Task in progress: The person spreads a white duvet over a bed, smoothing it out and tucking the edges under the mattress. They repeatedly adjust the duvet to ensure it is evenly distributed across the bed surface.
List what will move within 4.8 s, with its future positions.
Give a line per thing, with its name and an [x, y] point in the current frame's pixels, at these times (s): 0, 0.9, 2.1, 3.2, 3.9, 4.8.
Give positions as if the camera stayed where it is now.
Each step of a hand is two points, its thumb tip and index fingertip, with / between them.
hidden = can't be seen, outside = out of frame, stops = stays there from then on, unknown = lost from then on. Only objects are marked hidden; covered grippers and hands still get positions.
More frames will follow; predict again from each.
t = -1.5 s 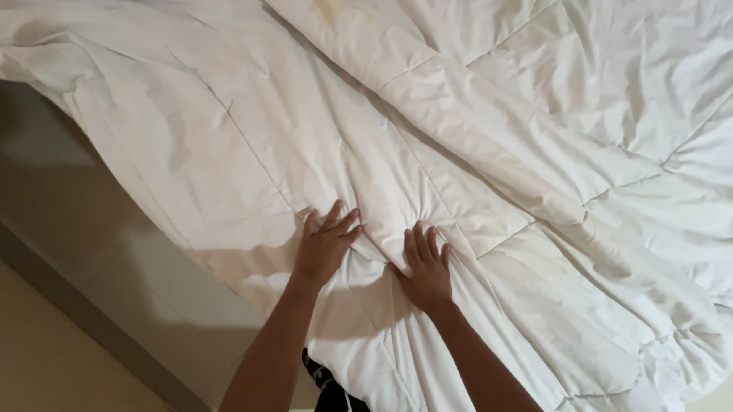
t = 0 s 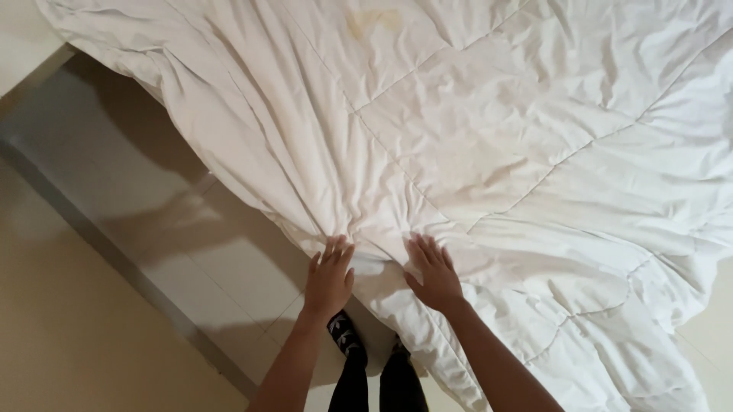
white duvet: [447, 166] [440, 81] stops
left hand: [350, 271]/[350, 245] [280, 378]/[267, 328] outside outside outside outside
right hand: [406, 274]/[413, 239] [521, 323]/[544, 260] outside outside outside outside

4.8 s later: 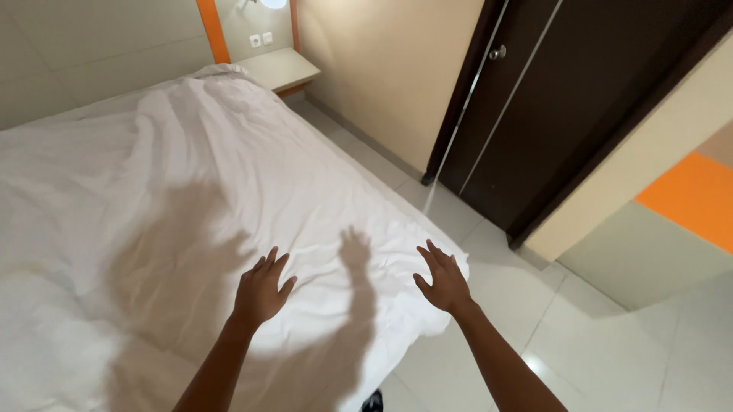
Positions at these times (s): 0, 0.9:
left hand: [293, 279]/[285, 255] [358, 167]/[345, 154]
right hand: [416, 278]/[419, 249] [445, 156]/[444, 136]

